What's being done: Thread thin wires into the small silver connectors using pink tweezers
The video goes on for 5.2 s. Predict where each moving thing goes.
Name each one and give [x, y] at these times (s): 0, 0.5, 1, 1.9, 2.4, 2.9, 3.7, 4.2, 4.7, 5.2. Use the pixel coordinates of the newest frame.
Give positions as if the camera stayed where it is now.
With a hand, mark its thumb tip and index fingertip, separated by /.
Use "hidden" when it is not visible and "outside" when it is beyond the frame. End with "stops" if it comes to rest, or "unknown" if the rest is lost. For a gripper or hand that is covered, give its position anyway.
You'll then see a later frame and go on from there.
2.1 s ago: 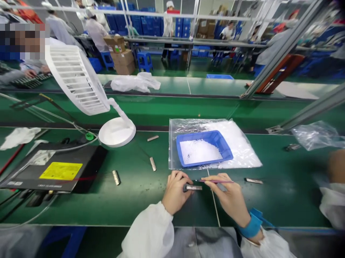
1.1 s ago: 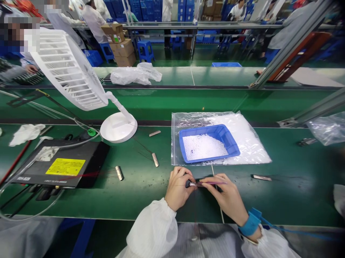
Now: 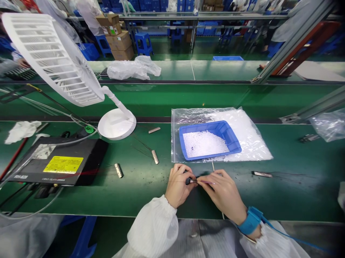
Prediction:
pink tweezers: [209, 181] [211, 172] [200, 143] [216, 172] [208, 178] [209, 179] [207, 178] [206, 178] [219, 144] [205, 143]
right hand: [201, 182]/[196, 183] [203, 172]/[201, 172] [195, 146]/[195, 147] [208, 174]/[204, 171] [202, 180]/[200, 179] [204, 179]/[201, 180] [202, 179]/[200, 181] [202, 179]/[199, 180] [209, 147]/[207, 146] [200, 145]/[200, 145]

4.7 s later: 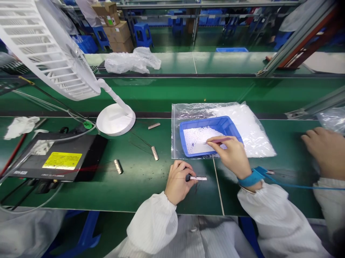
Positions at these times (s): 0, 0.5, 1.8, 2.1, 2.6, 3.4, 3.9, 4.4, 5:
pink tweezers: [220, 140] [206, 139] [211, 175] [211, 175] [212, 175] [211, 176] [212, 175] [211, 175] [209, 177]
right hand: [209, 143]/[208, 142] [200, 141]/[200, 142] [205, 177]/[202, 176] [205, 177]/[201, 176] [206, 177]/[202, 176] [204, 177]/[201, 177] [205, 177]/[202, 177] [204, 177]/[202, 177] [202, 178]/[199, 179]

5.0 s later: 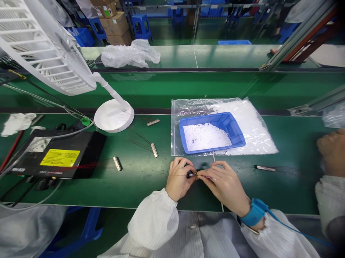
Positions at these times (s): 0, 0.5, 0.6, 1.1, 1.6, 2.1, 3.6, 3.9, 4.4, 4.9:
pink tweezers: [209, 174] [209, 174] [209, 174] [209, 173] [213, 134] [204, 132] [218, 159] [211, 170] stops
right hand: [202, 175]/[199, 176] [202, 175]/[201, 176] [202, 175]/[200, 175] [204, 173]/[201, 174] [206, 136]/[205, 137] [198, 135]/[199, 135] [210, 161]/[206, 159] [205, 171]/[202, 171] stops

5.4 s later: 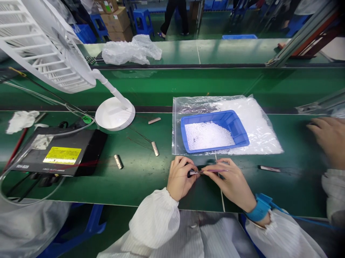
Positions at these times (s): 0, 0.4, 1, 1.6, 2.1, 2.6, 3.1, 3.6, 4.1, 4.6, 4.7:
pink tweezers: [212, 171] [213, 171] [212, 171] [212, 171] [213, 133] [210, 129] [210, 129] [211, 129] [211, 129] [208, 129] [208, 129]
right hand: [206, 172]/[203, 172] [205, 172]/[203, 173] [205, 172]/[202, 173] [206, 172]/[202, 173] [206, 135]/[206, 135] [204, 131]/[204, 131] [204, 132]/[206, 132] [205, 131]/[207, 132] [204, 132]/[204, 133] [201, 132]/[202, 132] [201, 132]/[202, 132]

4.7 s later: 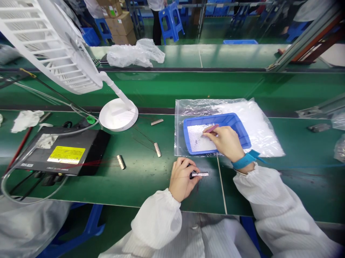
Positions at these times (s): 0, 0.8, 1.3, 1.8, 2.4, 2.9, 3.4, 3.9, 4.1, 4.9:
pink tweezers: [210, 130] [212, 130] [210, 130] [209, 131] [227, 147] [215, 169] stops
right hand: [204, 134]/[204, 134] [206, 133]/[207, 133] [205, 133]/[205, 134] [204, 133]/[205, 134] [216, 152]/[213, 154] [208, 171]/[205, 172] stops

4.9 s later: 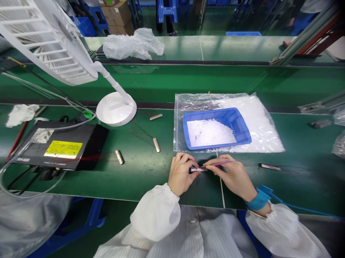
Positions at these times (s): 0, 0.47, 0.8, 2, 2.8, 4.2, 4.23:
pink tweezers: [215, 165] [214, 165] [214, 165] [213, 167] [222, 164] [215, 132] [219, 132]
right hand: [208, 166]/[205, 166] [207, 167]/[203, 167] [208, 167]/[205, 167] [206, 168]/[203, 169] [212, 165]/[208, 164] [207, 134]/[206, 136] [209, 135]/[207, 136]

